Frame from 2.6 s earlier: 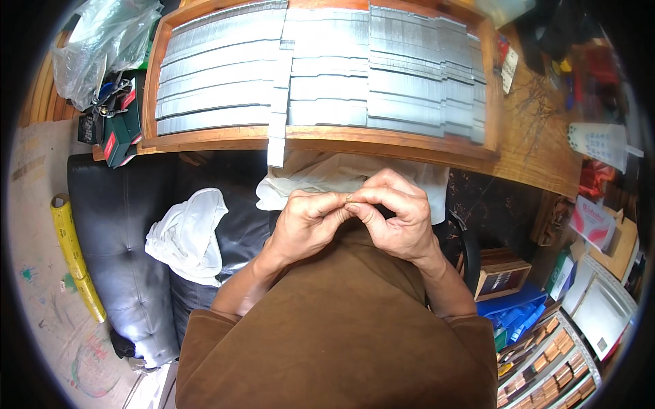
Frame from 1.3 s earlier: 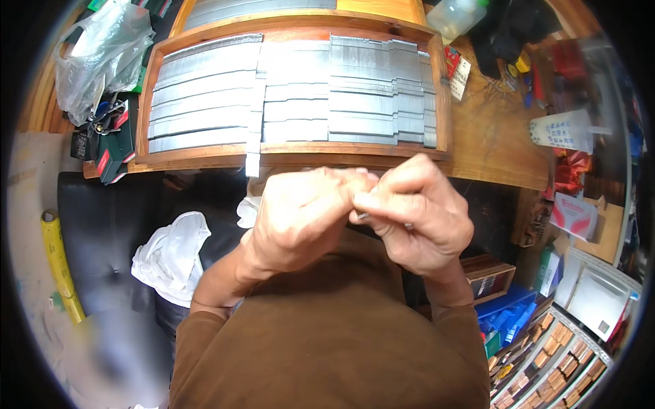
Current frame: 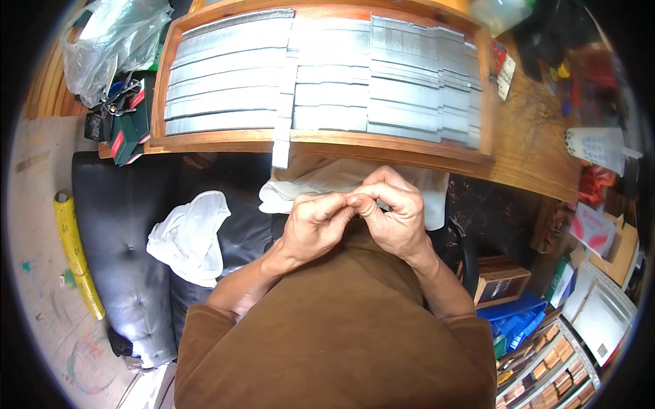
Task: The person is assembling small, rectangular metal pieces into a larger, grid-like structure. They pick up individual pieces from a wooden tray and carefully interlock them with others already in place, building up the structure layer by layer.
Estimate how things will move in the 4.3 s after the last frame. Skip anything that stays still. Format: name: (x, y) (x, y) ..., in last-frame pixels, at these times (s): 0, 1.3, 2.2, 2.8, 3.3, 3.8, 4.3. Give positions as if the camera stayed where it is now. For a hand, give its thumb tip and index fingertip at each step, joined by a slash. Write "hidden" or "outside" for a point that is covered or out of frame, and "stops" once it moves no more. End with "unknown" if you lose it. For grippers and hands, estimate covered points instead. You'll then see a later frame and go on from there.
left hand: (357, 207)/(358, 200) (366, 219)/(374, 213) (357, 214)/(359, 208) (357, 213)/(363, 203) (358, 214)/(365, 201) (361, 214)/(368, 199) (366, 215)/(373, 198)
right hand: (350, 204)/(351, 193) (390, 215)/(392, 195) (354, 212)/(353, 202) (355, 211)/(359, 202) (356, 211)/(360, 205) (359, 209)/(363, 203) (371, 205)/(374, 201)

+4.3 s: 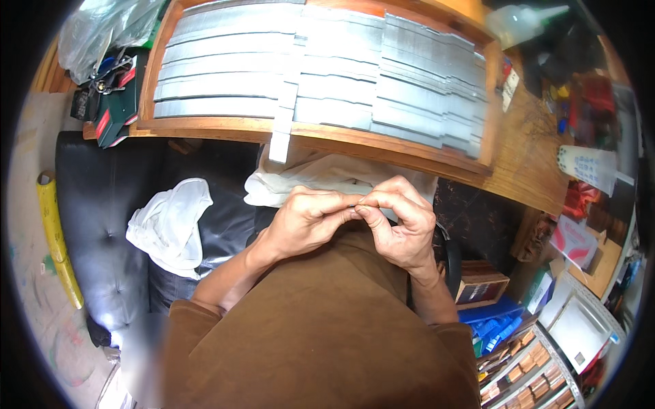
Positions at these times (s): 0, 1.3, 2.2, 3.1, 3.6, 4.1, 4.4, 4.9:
left hand: (357, 214)/(366, 197) (370, 217)/(375, 215) (348, 199)/(346, 198) (342, 208)/(344, 204) (355, 213)/(361, 205) (348, 212)/(346, 209) stops
right hand: (364, 205)/(368, 200) (365, 196)/(365, 192) (347, 194)/(347, 184) (338, 207)/(342, 197) (375, 209)/(381, 198) (346, 210)/(348, 199) stops

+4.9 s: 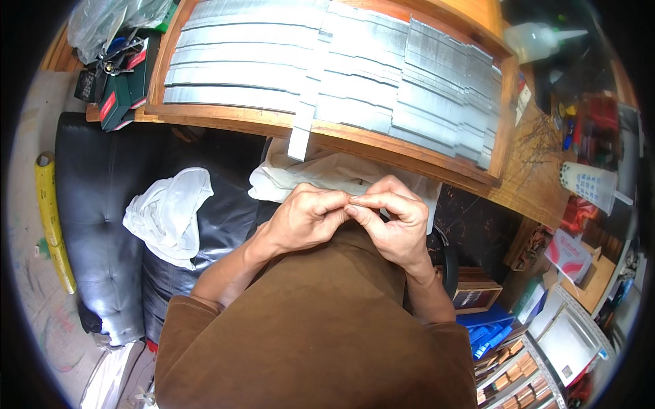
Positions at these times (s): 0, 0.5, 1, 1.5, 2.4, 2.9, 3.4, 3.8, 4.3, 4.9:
narrow gray metal strip: hidden hidden hidden hidden hidden hidden hidden (346, 209) (343, 229) (345, 233)
right hand: (350, 210)/(354, 200) (345, 207)/(344, 198) (343, 207)/(342, 199) (342, 208)/(347, 198) (343, 205)/(348, 198) (342, 206)/(348, 199) (343, 206)/(347, 198) (362, 186)/(354, 179) (359, 201)/(354, 190) (356, 197)/(355, 180)

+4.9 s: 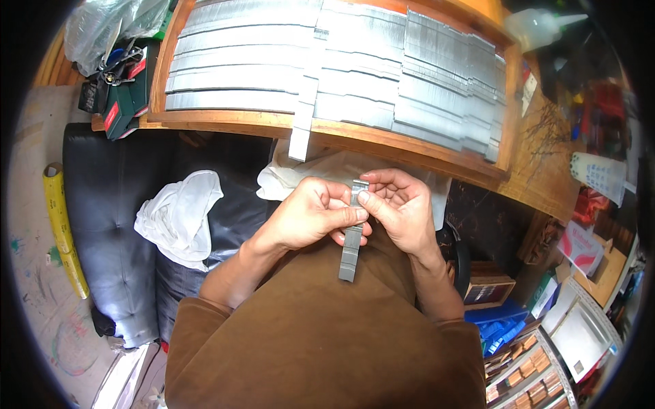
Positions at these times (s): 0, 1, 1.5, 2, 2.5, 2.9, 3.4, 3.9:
narrow gray metal strip: (353, 232) (354, 233) (354, 231) (350, 231) (352, 232) (357, 221) (364, 227) (368, 214)
narrow gray metal strip: hidden hidden (362, 232) (360, 233) (362, 234) (524, 210) (374, 232) hidden
left hand: (367, 210)/(367, 214) (366, 212)/(367, 217) (368, 211)/(371, 215) (366, 215)/(368, 218) (371, 214)/(371, 218) (368, 203)/(370, 201) (382, 214)/(385, 213) (385, 193)/(384, 201)
right hand: (364, 195)/(362, 178) (364, 196)/(366, 182) (369, 194)/(372, 181) (369, 194)/(365, 192) (373, 192)/(370, 193) (560, 192)/(552, 190) (385, 192)/(379, 193) (381, 179)/(373, 185)

